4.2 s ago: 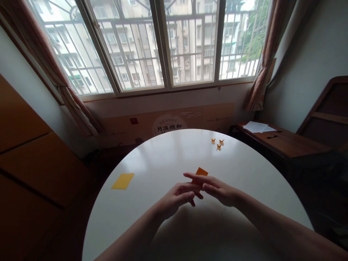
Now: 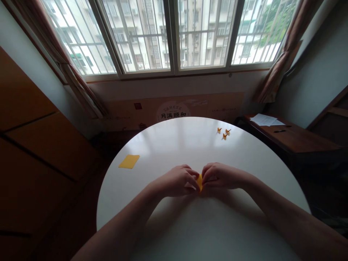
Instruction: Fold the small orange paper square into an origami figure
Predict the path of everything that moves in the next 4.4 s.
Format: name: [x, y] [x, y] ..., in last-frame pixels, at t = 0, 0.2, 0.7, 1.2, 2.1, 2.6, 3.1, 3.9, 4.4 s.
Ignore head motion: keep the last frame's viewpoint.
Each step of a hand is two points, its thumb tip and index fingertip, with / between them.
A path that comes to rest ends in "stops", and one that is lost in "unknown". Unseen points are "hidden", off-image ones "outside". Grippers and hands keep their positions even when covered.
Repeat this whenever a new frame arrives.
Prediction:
left hand: [197, 191]/[201, 194] [197, 193]/[201, 195] [194, 194]/[200, 199] [187, 193]/[193, 198] [189, 204]/[201, 190] [189, 203]/[201, 191] [189, 203]/[194, 201] [189, 206]/[201, 192] [187, 208]/[201, 193]
right hand: [205, 188]/[200, 189] [204, 187]/[201, 189] [202, 187]/[200, 188] [202, 183]/[202, 186] [202, 184]/[206, 186] stops

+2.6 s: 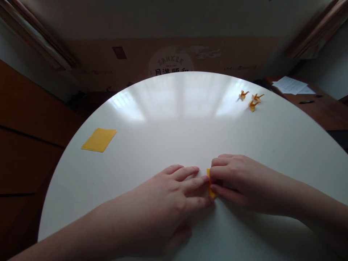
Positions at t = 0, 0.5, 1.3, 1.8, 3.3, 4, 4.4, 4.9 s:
left hand: [194, 230]/[218, 211] [194, 228]/[201, 218] [192, 227]/[211, 199] [189, 227]/[210, 200] [191, 235]/[206, 216] [209, 248]/[217, 220] [212, 251]/[216, 219] [211, 248]/[214, 221]

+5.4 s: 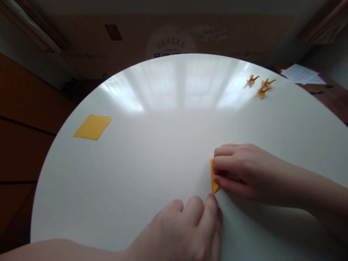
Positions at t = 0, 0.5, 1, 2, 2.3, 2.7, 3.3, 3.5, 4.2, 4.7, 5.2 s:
small folded orange paper: [214, 177] [213, 176] [213, 176] [215, 179] [215, 176] [216, 175] [217, 173] [216, 173] [219, 170] [225, 165] [221, 158]
left hand: [209, 235]/[210, 217] [213, 229]/[219, 216] [219, 237]/[219, 219] [220, 243]/[219, 220] [216, 238]/[218, 218] [216, 239]/[218, 216] [218, 240]/[218, 223] [216, 225]/[216, 226] [208, 188]/[220, 191] [208, 175]/[214, 180] [219, 157]/[216, 148]
right hand: [218, 177]/[230, 183] [219, 177]/[226, 184] [219, 178]/[229, 183] [218, 176]/[224, 179] [219, 179]/[223, 180] [223, 179]/[225, 180] [236, 156]/[230, 158] [234, 157]/[227, 161] [221, 149]/[211, 147] [222, 149]/[210, 145] [233, 145]/[223, 147]

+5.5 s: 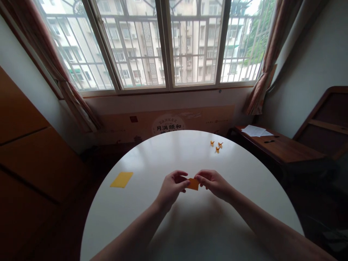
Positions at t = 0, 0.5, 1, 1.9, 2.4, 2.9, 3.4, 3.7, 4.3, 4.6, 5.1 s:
small folded orange paper: [193, 184] [194, 178] [192, 176] [196, 174] [194, 175] [190, 177] [192, 190] [192, 191] [193, 195] [192, 193] [184, 182]
left hand: [192, 182]/[188, 176] [192, 178]/[191, 180] [186, 178]/[188, 179] [188, 184]/[192, 183] [192, 179]/[190, 182] [195, 186]/[195, 184] [191, 186]/[192, 188] [192, 187]/[191, 189] [194, 190]/[193, 191] [193, 188]/[191, 189] [186, 177]/[182, 179]
right hand: [195, 177]/[194, 183] [196, 178]/[196, 181] [198, 172]/[201, 173] [195, 182]/[194, 182] [195, 182]/[194, 183] [195, 179]/[196, 182] [196, 190]/[196, 192] [195, 188]/[195, 190] [197, 193]/[199, 195] [199, 192]/[200, 192] [203, 181]/[205, 184]

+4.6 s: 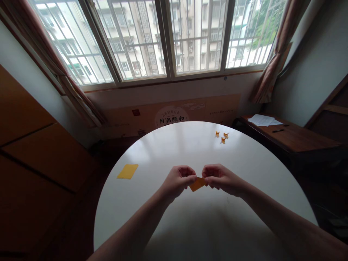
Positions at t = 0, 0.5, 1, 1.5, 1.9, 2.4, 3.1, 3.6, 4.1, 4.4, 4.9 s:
small folded orange paper: [197, 184] [189, 173] [196, 175] [200, 186] [199, 185] [208, 168] [192, 174] [199, 183] [199, 185] [195, 182] [192, 176]
left hand: [199, 178]/[196, 179] [191, 168]/[187, 170] [196, 171]/[193, 173] [199, 179]/[196, 180] [195, 181]/[195, 183] [192, 175]/[192, 178] [191, 167]/[190, 171] [199, 176]/[196, 181] [201, 178]/[198, 182] [198, 174]/[195, 179] [193, 169]/[191, 173]
right hand: [205, 183]/[206, 183] [209, 172]/[210, 174] [202, 168]/[202, 171] [196, 177]/[198, 180] [197, 176]/[199, 179] [209, 158]/[211, 162] [198, 176]/[200, 176] [198, 178]/[199, 180] [199, 181]/[201, 185] [203, 183]/[202, 186] [203, 175]/[203, 176]

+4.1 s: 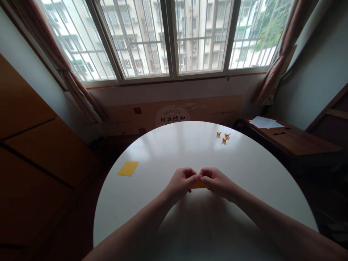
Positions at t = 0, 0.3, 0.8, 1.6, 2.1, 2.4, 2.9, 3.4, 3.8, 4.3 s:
small folded orange paper: [199, 184] [195, 181] [193, 175] [198, 180] [200, 183] [199, 183] [206, 171] [192, 174] [193, 172] [195, 166]
left hand: [202, 177]/[198, 181] [198, 174]/[195, 178] [194, 168]/[191, 172] [198, 174]/[195, 176] [200, 177]/[197, 179] [199, 178]/[196, 180] [195, 173]/[193, 175] [194, 166]/[192, 172] [185, 161]/[185, 162] [199, 169]/[202, 175]
right hand: [200, 180]/[201, 184] [204, 183]/[202, 185] [204, 175]/[203, 175] [200, 172]/[201, 178] [198, 174]/[200, 177] [199, 172]/[201, 177] [206, 161]/[211, 166] [197, 174]/[201, 176] [198, 173]/[202, 174] [202, 174]/[202, 176]

